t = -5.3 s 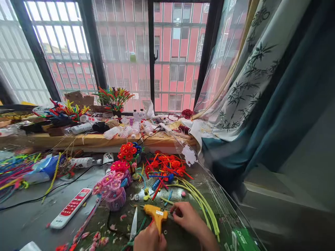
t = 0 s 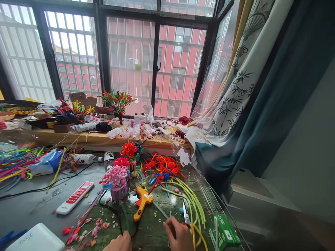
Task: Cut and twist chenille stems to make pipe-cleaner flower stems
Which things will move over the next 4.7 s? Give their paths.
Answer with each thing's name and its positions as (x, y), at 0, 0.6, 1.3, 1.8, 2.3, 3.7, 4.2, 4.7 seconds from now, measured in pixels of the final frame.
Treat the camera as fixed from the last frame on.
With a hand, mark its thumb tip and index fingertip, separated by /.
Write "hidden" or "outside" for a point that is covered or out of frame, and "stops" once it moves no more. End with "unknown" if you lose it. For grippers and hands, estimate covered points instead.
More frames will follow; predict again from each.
teal pipe cleaner: hidden (126, 205) (128, 172) (159, 165) (160, 155) (161, 166) (162, 166) (169, 158)
right hand: (163, 223)/(161, 228) (144, 235)/(138, 229) (142, 208)/(141, 208) (156, 188)/(156, 187) (169, 163)/(167, 163) (175, 160)/(169, 164) (176, 160)/(169, 164) (185, 157)/(179, 160)

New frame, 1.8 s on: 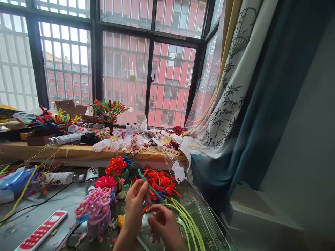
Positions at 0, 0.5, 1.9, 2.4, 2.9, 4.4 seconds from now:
teal pipe cleaner: (150, 187) (151, 173) (152, 190) (153, 190) (161, 179) (159, 177)
left hand: (150, 182)/(146, 188) (149, 169)/(147, 177) unknown
right hand: (145, 219)/(146, 216) (162, 183)/(159, 182) (169, 181)/(162, 186) (169, 181)/(162, 187) (180, 178)/(173, 181) (158, 179)/(155, 185)

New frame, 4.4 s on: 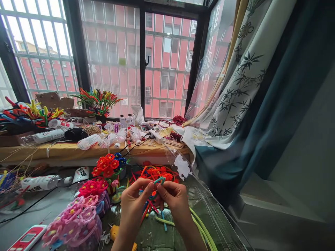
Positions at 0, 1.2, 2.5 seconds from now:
left hand: (155, 186)/(154, 188) (154, 193)/(159, 184) (154, 193)/(158, 193)
right hand: (158, 186)/(154, 193) (159, 180)/(161, 191) (161, 179)/(157, 183)

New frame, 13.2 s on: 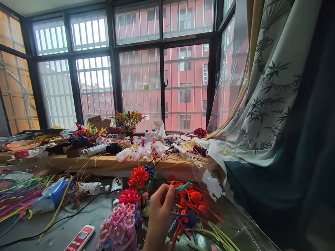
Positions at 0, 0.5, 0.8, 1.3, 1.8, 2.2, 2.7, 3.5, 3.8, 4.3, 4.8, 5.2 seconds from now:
teal pipe cleaner: (182, 187) (185, 188) (186, 188) (185, 191) (187, 194) (188, 193) (191, 194) (192, 196) (193, 196) (190, 196) (189, 194) (186, 193)
left hand: (175, 187)/(174, 202) (182, 195)/(182, 204) (185, 199)/(184, 207) (185, 203)/(184, 215) (185, 206)/(184, 219) (186, 204)/(186, 211) (190, 205)/(188, 211) (186, 204)/(186, 219) (186, 206)/(188, 213) (181, 203)/(182, 212) (179, 201)/(181, 211) (182, 197)/(181, 202)

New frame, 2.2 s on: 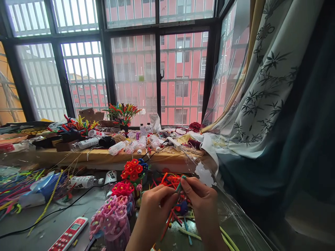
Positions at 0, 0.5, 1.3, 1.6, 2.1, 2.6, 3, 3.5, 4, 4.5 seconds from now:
teal pipe cleaner: (180, 185) (183, 186) (183, 188) (185, 188) (182, 188) (181, 187) (178, 185) (177, 196) (171, 197) (167, 201)
left hand: (178, 196)/(177, 203) (181, 197)/(179, 203) (177, 196)/(177, 210) (177, 198)/(179, 204) (173, 195)/(174, 204) (171, 193)/(172, 203) (174, 190)/(172, 194) (173, 193)/(170, 200) (171, 194)/(170, 204) (168, 200)/(169, 200)
right hand: (182, 181)/(179, 189) (188, 180)/(185, 185) (188, 182)/(186, 186) (190, 180)/(187, 181) (187, 180)/(186, 183) (188, 180)/(189, 182) (184, 182)/(184, 184) (170, 199)/(172, 211) (171, 200)/(174, 222) (171, 198)/(172, 226)

